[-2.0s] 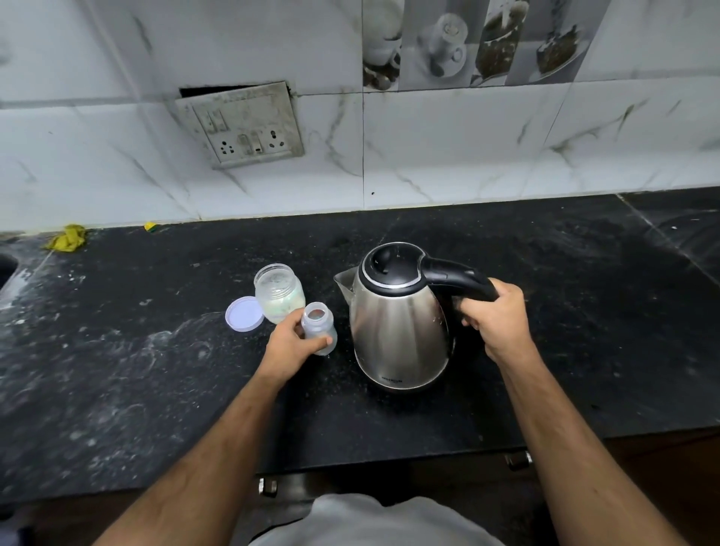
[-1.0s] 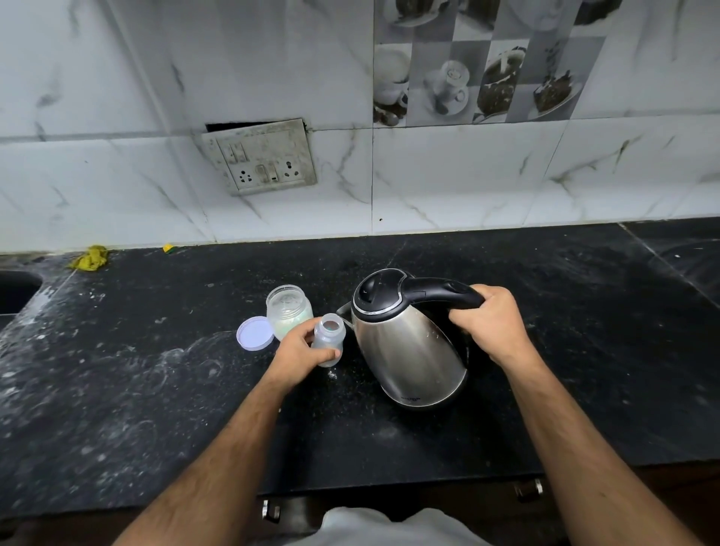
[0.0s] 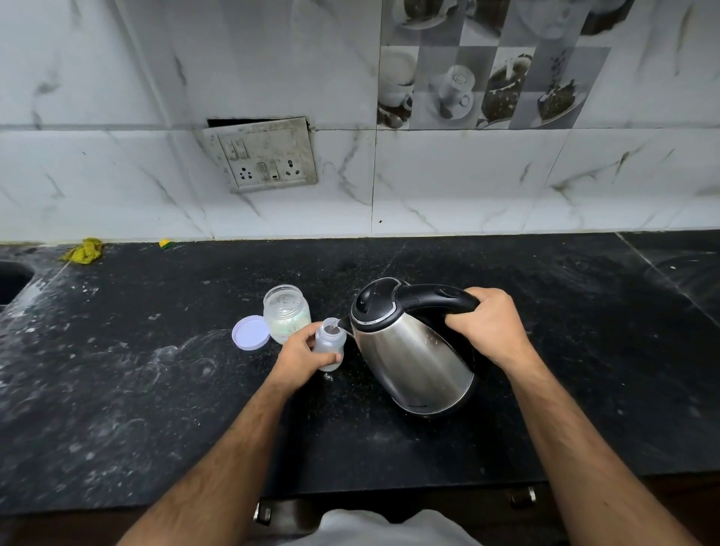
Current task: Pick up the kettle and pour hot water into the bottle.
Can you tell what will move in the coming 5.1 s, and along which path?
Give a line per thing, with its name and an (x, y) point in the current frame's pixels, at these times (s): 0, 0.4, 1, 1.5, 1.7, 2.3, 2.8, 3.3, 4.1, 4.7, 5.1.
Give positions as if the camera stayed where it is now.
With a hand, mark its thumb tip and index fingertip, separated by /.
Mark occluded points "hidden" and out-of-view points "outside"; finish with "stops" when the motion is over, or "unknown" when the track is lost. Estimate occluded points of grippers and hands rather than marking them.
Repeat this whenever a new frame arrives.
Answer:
steel electric kettle with black handle: (409, 351) (408, 351) (409, 352) (410, 352) (411, 351) (411, 351) (410, 353) (408, 354) (401, 339) (383, 244) (363, 233)
translucent baby bottle: (330, 346) (327, 348) (329, 353) (329, 354) (328, 355) (329, 355) (328, 357) (331, 353) (334, 347) (343, 338) (346, 329)
left hand: (340, 362)/(336, 328) (338, 365)/(332, 330) (338, 370)/(332, 338) (339, 371)/(332, 337) (339, 371)/(332, 337) (338, 372)/(332, 339) (335, 374)/(330, 341) (340, 370)/(334, 335) (342, 362)/(339, 331) (351, 352)/(345, 325) (354, 341)/(349, 314)
right hand: (451, 321)/(451, 315) (451, 320)/(452, 317) (450, 321)/(452, 319) (451, 321)/(450, 315) (452, 322)/(450, 316) (451, 321)/(447, 311) (450, 322)/(449, 313) (450, 323)/(454, 322) (453, 318)/(456, 315) (429, 232)/(435, 228) (400, 224)/(405, 216)

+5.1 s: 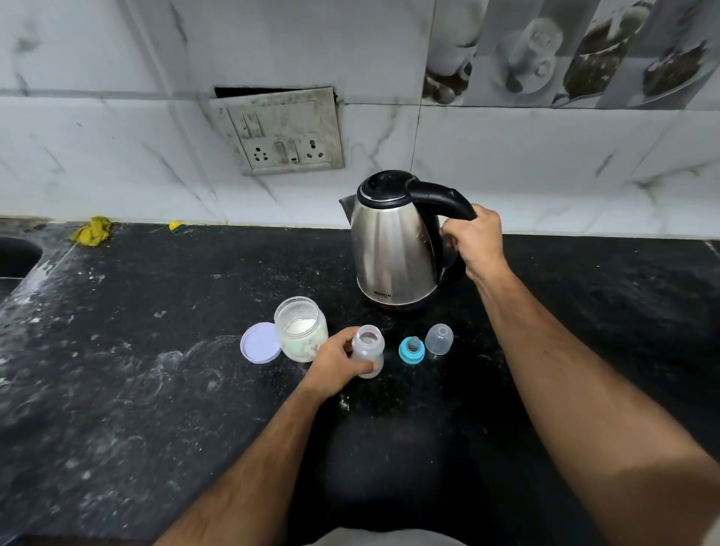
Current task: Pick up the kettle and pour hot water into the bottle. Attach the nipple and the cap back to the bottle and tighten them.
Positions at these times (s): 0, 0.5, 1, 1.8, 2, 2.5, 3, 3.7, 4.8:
translucent baby bottle: (368, 352) (368, 348) (368, 349) (363, 367) (363, 377) (371, 394) (368, 402) stops
bottle nipple with blue screw ring: (412, 350) (412, 350) (412, 350) (412, 350) (411, 348) (413, 352) (372, 379) stops
left hand: (377, 369)/(372, 334) (376, 365)/(373, 330) (375, 367)/(372, 331) (371, 387)/(367, 351) (372, 398)/(367, 361) (380, 416)/(376, 373) (377, 415)/(371, 377) stops
right hand: (443, 235)/(451, 227) (429, 243)/(433, 234) (441, 256)/(439, 241) (407, 364)/(414, 329) (411, 361)/(410, 330) (404, 368)/(411, 338) (371, 392)/(362, 358) (365, 393)/(369, 367) (360, 403)/(378, 361)

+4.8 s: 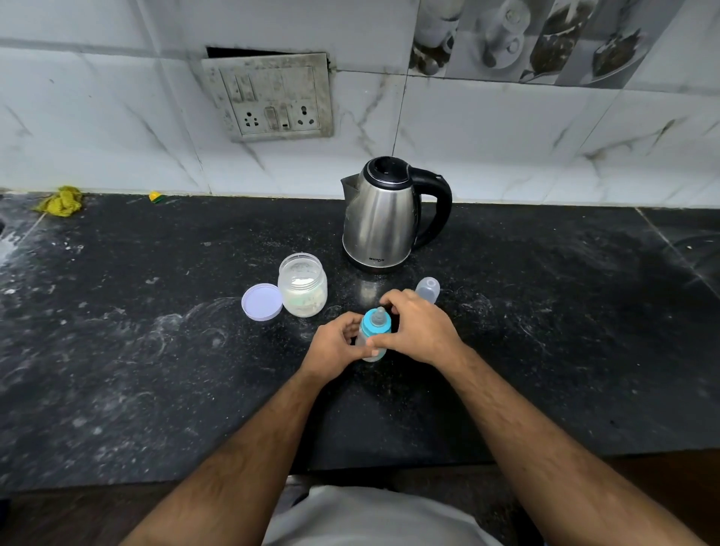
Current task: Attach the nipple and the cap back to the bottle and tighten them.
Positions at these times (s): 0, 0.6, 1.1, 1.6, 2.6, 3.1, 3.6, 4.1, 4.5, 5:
right hand: (368, 340)/(380, 306) (373, 337)/(374, 314) (366, 338)/(384, 312) (369, 348)/(372, 301) (375, 341)/(361, 306) (363, 339)/(376, 315) (366, 337)/(372, 315) (370, 341)/(366, 317) (365, 335)/(375, 316) (393, 340)/(387, 301)

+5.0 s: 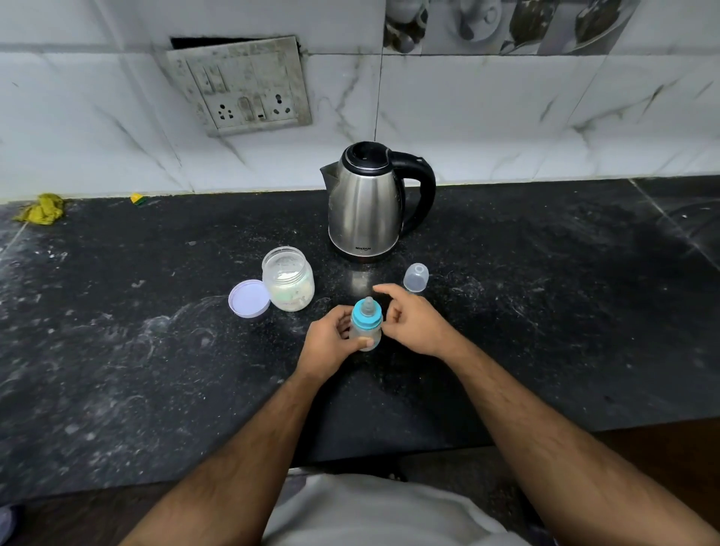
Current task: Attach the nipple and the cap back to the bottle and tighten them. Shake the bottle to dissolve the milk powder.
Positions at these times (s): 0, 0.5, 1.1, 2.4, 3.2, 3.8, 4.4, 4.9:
translucent baby bottle: (366, 335) (367, 332) (368, 333) (366, 334) (366, 334) (424, 342) (451, 335) (468, 325)
bottle nipple with blue screw ring: (367, 313) (367, 311) (368, 310) (369, 314) (366, 314) (436, 305) (475, 296) (500, 279)
clear plastic bottle cap: (416, 278) (416, 278) (400, 258) (368, 304) (367, 302) (442, 290) (485, 281) (513, 265)
left hand: (372, 345)/(362, 315) (375, 346)/(363, 310) (371, 342)/(361, 305) (369, 339)/(361, 309) (343, 359)/(332, 337) (383, 398)/(357, 352) (377, 391)/(354, 351) (377, 391)/(354, 352)
right hand: (381, 329)/(373, 290) (414, 287)/(429, 250) (399, 267)/(405, 250) (370, 320)/(365, 289) (359, 339)/(366, 304) (423, 330)/(452, 272) (463, 310)/(496, 265) (492, 295)/(509, 253)

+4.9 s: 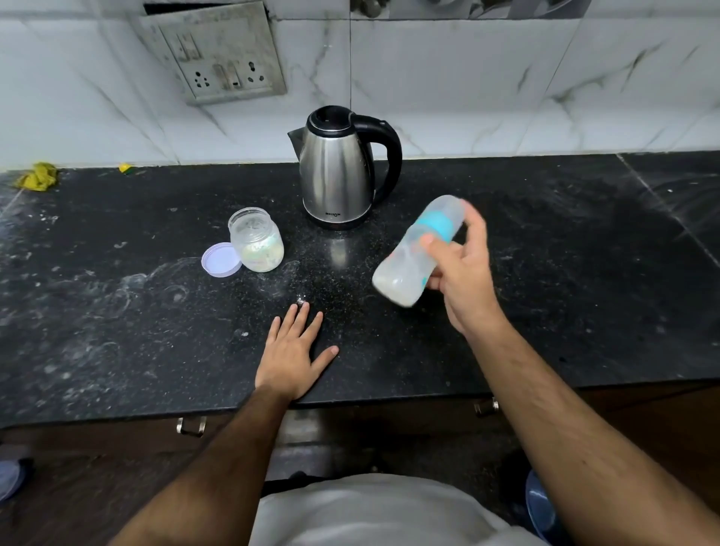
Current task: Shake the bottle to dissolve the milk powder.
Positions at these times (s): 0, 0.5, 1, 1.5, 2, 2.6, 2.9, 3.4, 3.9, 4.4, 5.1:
translucent baby bottle: (405, 271) (402, 279) (385, 300) (398, 275) (396, 296) (393, 288) (391, 289) (381, 298) (410, 267) (394, 293) (406, 263)
bottle nipple with blue screw ring: (435, 226) (433, 237) (406, 252) (433, 234) (413, 247) (413, 239) (410, 242) (398, 249) (443, 230) (408, 244) (440, 224)
clear plastic bottle cap: (446, 212) (444, 222) (412, 235) (444, 222) (420, 229) (420, 222) (417, 225) (404, 232) (452, 219) (414, 225) (449, 213)
right hand: (422, 239)/(449, 203) (421, 249)/(453, 215) (400, 262)/(423, 222) (419, 247)/(443, 218) (408, 258)/(428, 218) (406, 251)/(427, 213) (403, 254)/(424, 215) (392, 263)/(411, 219) (430, 243)/(448, 217) (402, 257)/(420, 214) (428, 237)/(446, 207)

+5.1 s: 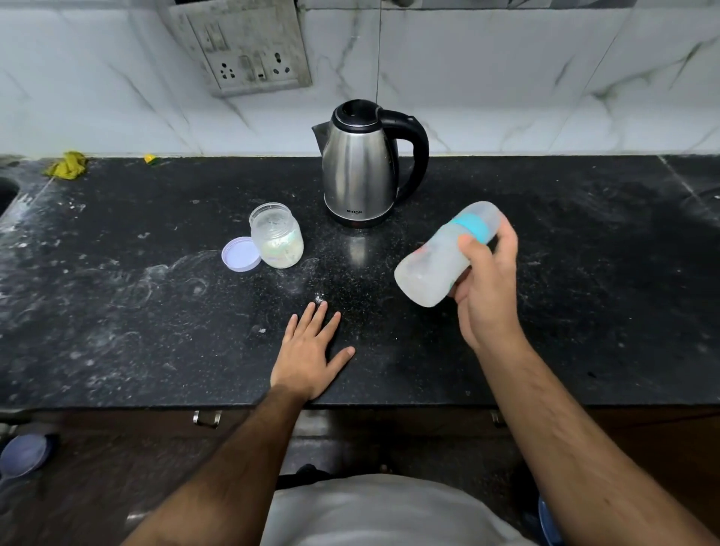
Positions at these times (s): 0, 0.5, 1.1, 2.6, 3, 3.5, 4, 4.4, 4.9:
translucent baby bottle: (432, 268) (417, 299) (417, 299) (406, 298) (407, 302) (424, 275) (415, 302) (410, 305) (402, 312)
bottle nipple with blue screw ring: (470, 229) (434, 247) (433, 247) (430, 250) (427, 251) (461, 233) (438, 253) (427, 258) (411, 280)
clear plastic bottle cap: (481, 217) (441, 226) (440, 226) (439, 231) (435, 232) (474, 219) (447, 233) (435, 237) (416, 260)
left hand: (350, 345)/(336, 309) (350, 345)/(336, 310) (350, 344)/(336, 310) (351, 345)/(336, 309) (350, 345)/(336, 309) (350, 345)/(336, 310) (350, 346)/(336, 310) (350, 345)/(336, 309) (341, 328)/(330, 304)
right hand: (457, 242)/(477, 211) (428, 262)/(447, 213) (428, 262)/(446, 212) (423, 263)/(449, 217) (420, 266)/(445, 214) (446, 247)/(474, 212) (431, 267)/(458, 216) (414, 280)/(451, 220) (401, 305)/(414, 262)

